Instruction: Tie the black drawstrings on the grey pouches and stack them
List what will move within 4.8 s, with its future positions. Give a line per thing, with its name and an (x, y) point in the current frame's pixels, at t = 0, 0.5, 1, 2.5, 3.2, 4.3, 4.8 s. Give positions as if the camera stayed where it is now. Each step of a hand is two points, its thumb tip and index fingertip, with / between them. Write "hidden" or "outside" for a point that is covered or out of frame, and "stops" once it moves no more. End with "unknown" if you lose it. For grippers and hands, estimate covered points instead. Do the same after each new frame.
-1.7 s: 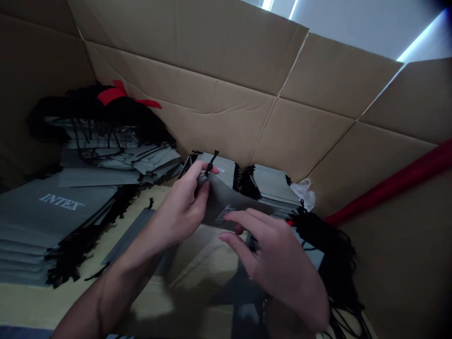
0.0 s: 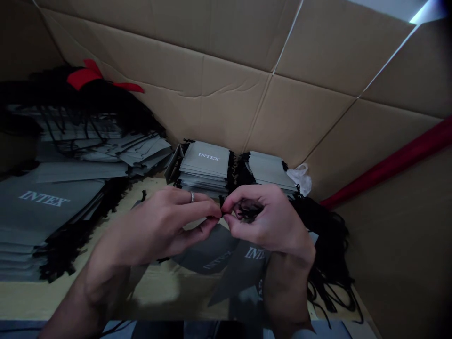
grey INTEX drawstring pouch: (244, 266) (241, 273) (237, 263) (217, 264) (219, 258) (238, 270) (235, 264)
grey INTEX drawstring pouch: (208, 250) (198, 249) (208, 241) (191, 259) (192, 255) (197, 247) (199, 239)
left hand: (215, 221)/(222, 222) (213, 221)/(217, 221) (214, 214)/(219, 212) (208, 215)/(209, 217) (213, 214)/(214, 207) (221, 207)/(223, 201) (216, 202)/(224, 195)
right hand: (227, 218)/(222, 215) (226, 222)/(223, 217) (226, 211)/(224, 207) (226, 213)/(224, 215) (228, 204)/(226, 208) (227, 197)/(232, 199) (230, 192)/(233, 193)

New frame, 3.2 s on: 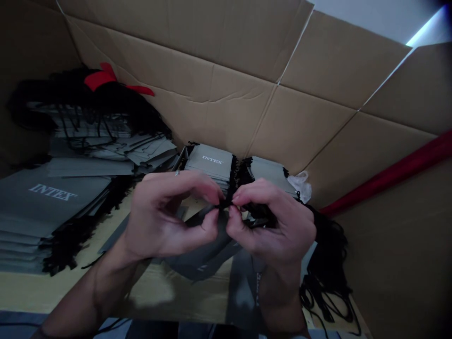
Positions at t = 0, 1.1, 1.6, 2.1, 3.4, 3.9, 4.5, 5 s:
grey INTEX drawstring pouch: (226, 254) (242, 268) (239, 262) (250, 276) (254, 277) (250, 265) (239, 263) (245, 261)
grey INTEX drawstring pouch: (201, 250) (205, 243) (206, 237) (206, 243) (194, 266) (202, 254) (209, 235) (208, 229)
left hand: (220, 214)/(222, 207) (227, 208)/(230, 203) (222, 203)/(230, 196) (224, 201)/(226, 203) (227, 218)/(217, 240) (219, 203)/(211, 218) (224, 200)/(226, 200) (225, 196)/(231, 193)
right hand: (234, 206)/(234, 208) (233, 199)/(237, 201) (236, 194)/(239, 195) (216, 226)/(225, 193) (219, 233)/(230, 216) (223, 212)/(237, 186) (228, 196)/(236, 191) (230, 192)/(234, 188)

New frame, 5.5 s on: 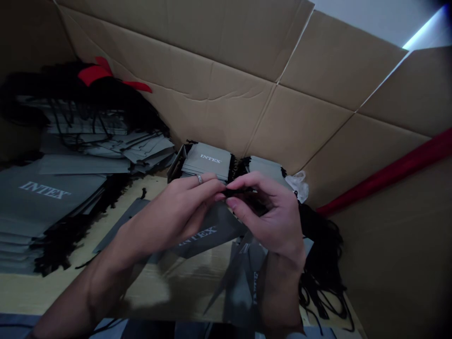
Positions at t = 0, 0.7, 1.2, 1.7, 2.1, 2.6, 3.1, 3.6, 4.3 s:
grey INTEX drawstring pouch: (236, 264) (252, 273) (254, 260) (260, 270) (238, 236) (238, 232) (235, 221) (234, 220) (240, 253)
grey INTEX drawstring pouch: (206, 232) (199, 269) (188, 262) (199, 263) (186, 247) (184, 241) (188, 231) (193, 208) (191, 245)
left hand: (219, 196)/(226, 202) (227, 222)/(207, 245) (230, 196)/(221, 201) (240, 200)/(239, 196) (231, 191)/(226, 189) (224, 198)/(222, 192) (223, 194)/(227, 191) (222, 193)/(228, 190) (226, 198)/(232, 192)
right hand: (227, 200)/(228, 190) (226, 234)/(232, 217) (298, 180)/(270, 175) (261, 200)/(250, 176) (230, 191)/(236, 188) (246, 195)/(250, 194) (248, 190)/(248, 196) (236, 189)/(239, 193) (228, 197)/(238, 189)

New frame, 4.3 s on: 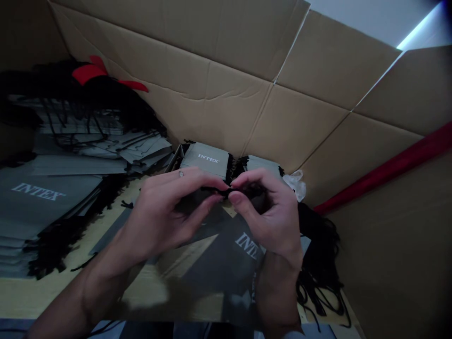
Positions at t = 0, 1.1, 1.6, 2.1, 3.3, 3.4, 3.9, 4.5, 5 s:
grey INTEX drawstring pouch: (237, 252) (222, 259) (256, 253) (233, 240) (225, 243) (226, 250) (232, 276) (242, 248) (236, 257)
grey INTEX drawstring pouch: (187, 245) (177, 254) (201, 235) (187, 240) (182, 252) (182, 256) (193, 260) (190, 192) (193, 240)
left hand: (222, 197)/(228, 191) (221, 213)/(214, 211) (224, 198)/(218, 188) (224, 200)/(224, 192) (223, 200)/(222, 210) (223, 204)/(218, 219) (223, 206)/(223, 210) (183, 153)/(161, 131) (217, 196)/(227, 179)
right hand: (225, 197)/(235, 188) (218, 198)/(222, 206) (270, 181)/(258, 191) (240, 192)/(245, 194) (222, 200)/(226, 195) (222, 204)/(227, 197) (230, 193)/(235, 192) (219, 231)/(205, 202) (230, 200)/(227, 211)

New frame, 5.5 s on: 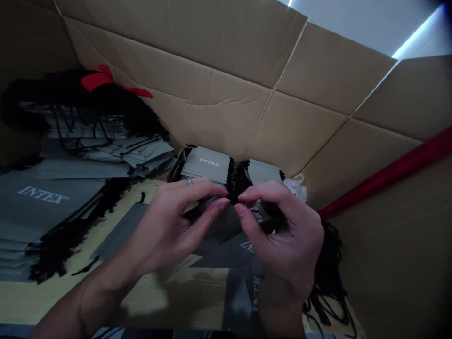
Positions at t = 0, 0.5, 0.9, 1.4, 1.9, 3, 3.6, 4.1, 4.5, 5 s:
grey INTEX drawstring pouch: (233, 252) (236, 262) (235, 268) (232, 275) (232, 257) (224, 244) (225, 238) (239, 256) (239, 259) (236, 267)
grey INTEX drawstring pouch: (212, 231) (212, 233) (204, 251) (193, 264) (196, 252) (196, 245) (207, 223) (213, 225) (214, 221) (213, 231)
left hand: (226, 202)/(231, 203) (221, 210)/(234, 209) (218, 221)/(226, 224) (216, 224)/(221, 225) (219, 215)/(226, 213) (218, 210)/(223, 209) (231, 202)/(232, 195) (228, 203)/(237, 196) (225, 202)/(231, 193) (221, 203)/(228, 206)
right hand: (238, 206)/(240, 203) (238, 212)/(235, 207) (232, 222)/(228, 218) (231, 225)/(228, 220) (231, 213)/(227, 207) (229, 208)/(227, 208) (237, 203)/(238, 194) (233, 193)/(235, 195) (233, 192)/(235, 195) (220, 212)/(225, 199)

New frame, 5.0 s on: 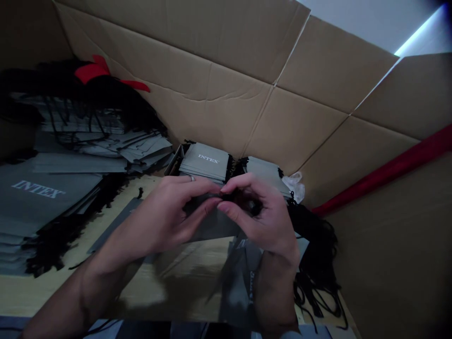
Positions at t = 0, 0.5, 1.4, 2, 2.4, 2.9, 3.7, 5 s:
grey INTEX drawstring pouch: (233, 261) (235, 264) (242, 278) (247, 282) (240, 263) (232, 262) (255, 269) (227, 265)
grey INTEX drawstring pouch: (210, 226) (210, 224) (200, 256) (198, 278) (206, 234) (211, 222) (213, 238) (202, 212)
left hand: (219, 199)/(226, 202) (220, 205)/(224, 208) (223, 210)/(215, 222) (225, 213)/(223, 230) (221, 202)/(227, 198) (225, 198)/(237, 189) (229, 203)/(232, 198) (223, 190)/(231, 189)
right hand: (218, 207)/(223, 195) (223, 207)/(226, 204) (211, 222)/(222, 208) (225, 210)/(230, 203) (224, 196)/(234, 189) (222, 193)/(233, 190) (227, 191)/(231, 196) (242, 184)/(236, 192)

